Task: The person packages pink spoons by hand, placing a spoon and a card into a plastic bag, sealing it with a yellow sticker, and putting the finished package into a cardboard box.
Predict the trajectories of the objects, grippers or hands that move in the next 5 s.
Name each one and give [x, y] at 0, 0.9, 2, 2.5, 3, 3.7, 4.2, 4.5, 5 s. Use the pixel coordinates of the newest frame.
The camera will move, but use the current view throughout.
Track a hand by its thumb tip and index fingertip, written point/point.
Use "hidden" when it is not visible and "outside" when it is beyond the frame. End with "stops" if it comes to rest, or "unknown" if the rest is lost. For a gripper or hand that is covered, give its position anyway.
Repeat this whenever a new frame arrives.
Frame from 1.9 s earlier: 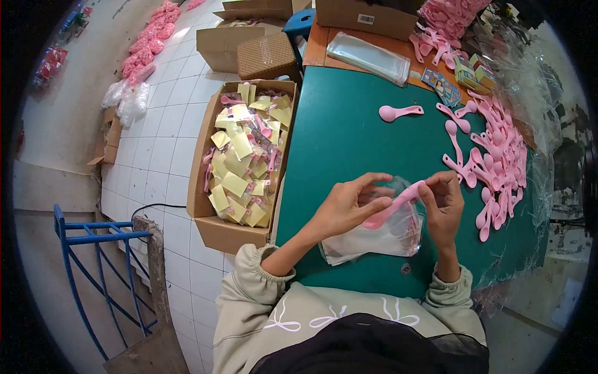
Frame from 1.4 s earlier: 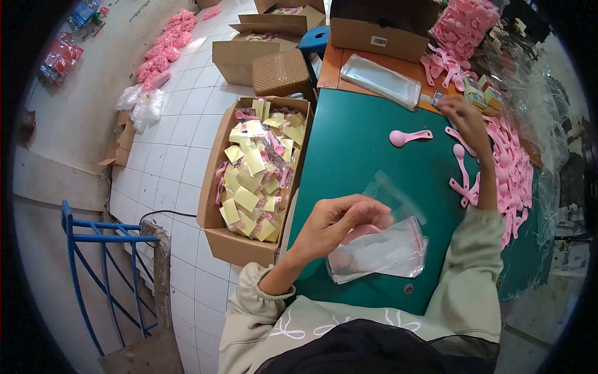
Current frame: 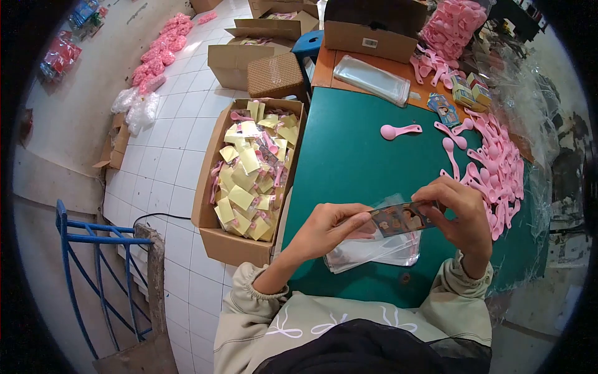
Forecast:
pink plastic spoon: [360, 234] [365, 238] hidden [358, 239] [345, 237] [369, 247] [365, 248] [364, 248] hidden
clear plastic bag: [376, 221] [373, 234] [352, 224] [351, 221] [342, 217] [355, 225] [352, 224] [350, 224] [245, 188]
picture card with yellow back: [400, 219] [376, 229] [351, 211] [351, 211] [343, 207] [354, 220] [351, 220] [350, 221] [243, 184]
left hand: [366, 216]/[374, 216] [340, 240]/[342, 199] [331, 257]/[330, 227] [335, 252]/[333, 218] [323, 249]/[336, 236] [341, 259]/[341, 251] [341, 249]/[335, 242] [340, 253]/[336, 239] [246, 219]/[234, 197]
right hand: [422, 209]/[418, 198] [393, 234]/[406, 230] [345, 275]/[349, 262] [348, 279]/[349, 271] [504, 179]/[506, 178] [371, 256]/[375, 250] [370, 243]/[375, 240] [369, 244]/[371, 226] [376, 241]/[372, 226]

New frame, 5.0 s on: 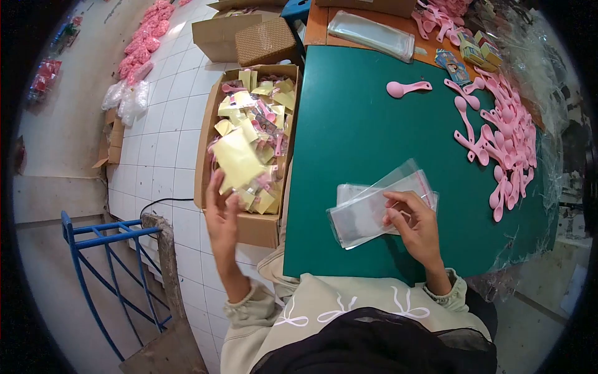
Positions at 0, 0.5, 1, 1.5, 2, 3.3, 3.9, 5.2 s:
clear plastic bag: [240, 163] [242, 147] stops
picture card with yellow back: [238, 159] [242, 147] stops
pink plastic spoon: [407, 88] [407, 88] [407, 88] [407, 88] [415, 100] [427, 163] [379, 188] [382, 209]
clear plastic bag: [376, 203] [376, 203] [376, 203] [376, 203] [376, 203] [399, 184] [391, 173] [399, 204]
picture card with yellow back: hidden hidden hidden hidden [455, 64] [455, 64] [455, 64] [424, 192]
left hand: [243, 198]/[228, 175] [271, 273]/[276, 262] [269, 265]/[274, 260] [283, 236]/[276, 235] [385, 185]/[374, 172] [397, 166]/[396, 149] [391, 150]/[407, 159] [406, 179]/[412, 169]
right hand: [391, 213]/[386, 196] [388, 214]/[384, 201] [402, 208]/[399, 196] [434, 107]/[429, 92] [436, 113]/[430, 102] [446, 152]/[460, 141] [445, 175]/[408, 155] [422, 183]/[430, 168]

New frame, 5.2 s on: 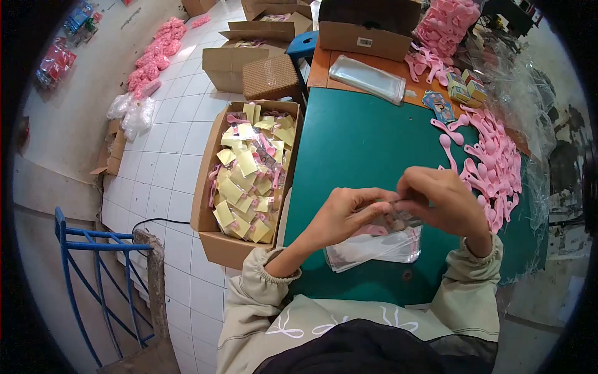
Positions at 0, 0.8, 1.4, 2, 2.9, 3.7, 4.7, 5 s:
clear plastic bag: [381, 224] [374, 234] [377, 231] [355, 220] [355, 220] [351, 219] [356, 208] [355, 209]
picture card with yellow back: [402, 215] [377, 229] [375, 226] [354, 209] stops
left hand: [389, 206]/[395, 198] [347, 234]/[347, 198] [342, 230]/[339, 197] [338, 258]/[333, 228] [347, 253]/[335, 220] [343, 254]/[349, 246] [351, 241]/[347, 238] [349, 237]/[341, 231]
right hand: [401, 208]/[407, 195] [396, 234]/[401, 231] [398, 233]/[401, 230] [366, 267]/[364, 252] [354, 271]/[357, 263] [444, 202]/[444, 177] [378, 228]/[378, 226] [379, 223]/[381, 220]

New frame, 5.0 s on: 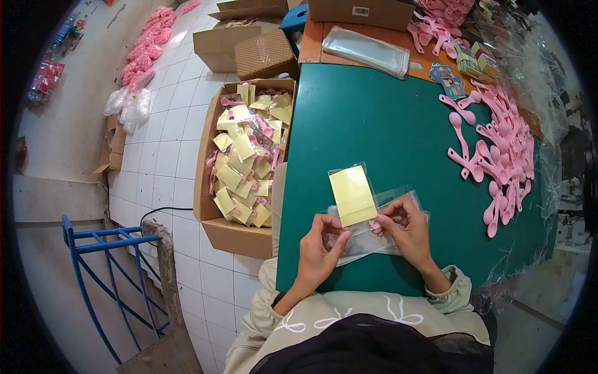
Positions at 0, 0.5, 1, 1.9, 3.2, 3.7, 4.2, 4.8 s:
clear plastic bag: [355, 199] [356, 200] [240, 178] [247, 187] stops
picture card with yellow back: [353, 195] [354, 196] [238, 175] [247, 187] stops
pink plastic spoon: [465, 164] [465, 164] [452, 167] [418, 176] [384, 208] [368, 245] [367, 232] [396, 262]
clear plastic bag: hidden hidden [368, 224] [377, 200] [385, 201] [380, 252] [379, 247] [401, 268]
picture card with yellow back: hidden hidden [448, 83] [448, 83] [448, 83] [450, 80] [451, 79] [455, 110]
left hand: [348, 232]/[338, 225] [347, 237]/[341, 210] [247, 207]/[232, 186] [384, 186]/[380, 178] [388, 180]/[398, 188] [355, 177]/[366, 162] [381, 274]/[399, 259] [383, 263]/[394, 254]
right hand: [380, 217]/[383, 213] [379, 219]/[375, 201] [449, 157]/[448, 141] [441, 158]/[443, 148] [422, 220]/[404, 188] [416, 64]/[417, 68] [463, 91]/[469, 86] [480, 122]/[480, 106]

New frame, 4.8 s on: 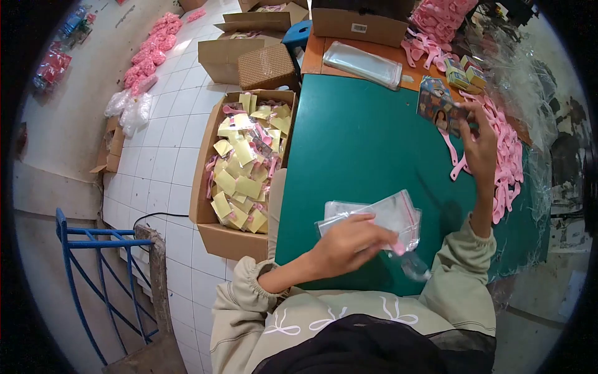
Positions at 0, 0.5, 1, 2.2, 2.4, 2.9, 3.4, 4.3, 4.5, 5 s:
pink plastic spoon: [392, 245] [368, 215] [367, 219] [368, 214] [368, 213] [370, 215] [362, 225] [383, 187] [375, 152] [370, 160]
clear plastic bag: [397, 251] [377, 198] [379, 199] [374, 197] [374, 196] [376, 205] [378, 211] [381, 177] [381, 151] [353, 157]
picture card with yellow back: [441, 112] [421, 156] [421, 179] [411, 173] [412, 171] [408, 191] [389, 208] [380, 172] [377, 147] [350, 144]
left hand: [380, 249]/[390, 239] [365, 183]/[380, 185] [373, 183]/[383, 189] [367, 182]/[380, 187] [365, 184]/[378, 189] [372, 190]/[375, 189] [378, 201]/[385, 189] [355, 184]/[341, 143] [347, 180]/[328, 148] [346, 194]/[337, 163]
right hand: [463, 121]/[463, 107] [451, 152]/[451, 123] [447, 168]/[441, 148] [432, 160]/[426, 142] [436, 158]/[430, 142] [430, 178]/[427, 167] [413, 200]/[418, 186] [406, 170]/[411, 168] [393, 162]/[397, 153] [370, 201]/[366, 191]

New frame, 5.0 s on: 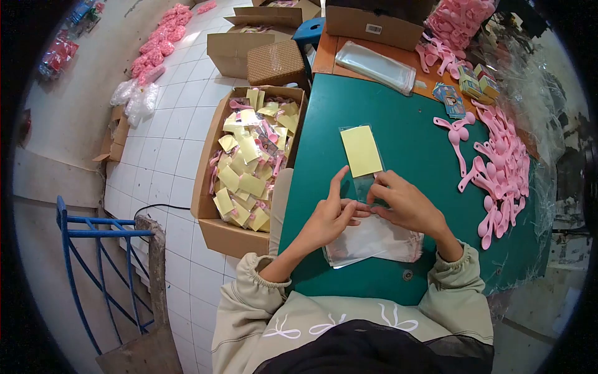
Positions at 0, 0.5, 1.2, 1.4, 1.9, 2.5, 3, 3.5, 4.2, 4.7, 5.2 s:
pink plastic spoon: [381, 170] [376, 176] [367, 184] [368, 182] [376, 196] [372, 193] [366, 198] hidden hidden hidden hidden
clear plastic bag: [363, 165] [362, 166] [355, 171] [357, 167] [366, 172] [363, 166] [361, 170] [251, 173] stops
picture card with yellow back: [361, 151] [360, 152] [354, 156] [355, 153] [366, 165] [363, 160] [362, 165] [252, 172] stops
pink plastic spoon: [458, 151] [458, 151] [458, 151] [458, 151] [458, 151] [458, 151] [458, 151] [458, 147] [428, 205] [439, 164] [431, 169]
clear plastic bag: hidden hidden hidden hidden hidden hidden hidden [372, 233] [378, 232] [386, 205] [385, 202]
left hand: [353, 202]/[345, 169] [352, 195]/[344, 172] [352, 195]/[358, 188] [352, 193]/[360, 194] [355, 210]/[354, 203] [352, 198]/[343, 189] [345, 204]/[343, 178] [261, 188]/[247, 167] [391, 212]/[387, 206] [389, 190]/[385, 181] [388, 188]/[385, 174]
right hand: [377, 210]/[374, 200] [372, 211]/[372, 203] [499, 136]/[498, 129] [439, 171]/[439, 143] [379, 207]/[384, 199] [379, 189]/[382, 186] [389, 187]/[389, 169] [462, 162]/[465, 156] [442, 186]/[443, 176] [457, 153]/[465, 146] [452, 152]/[460, 147]

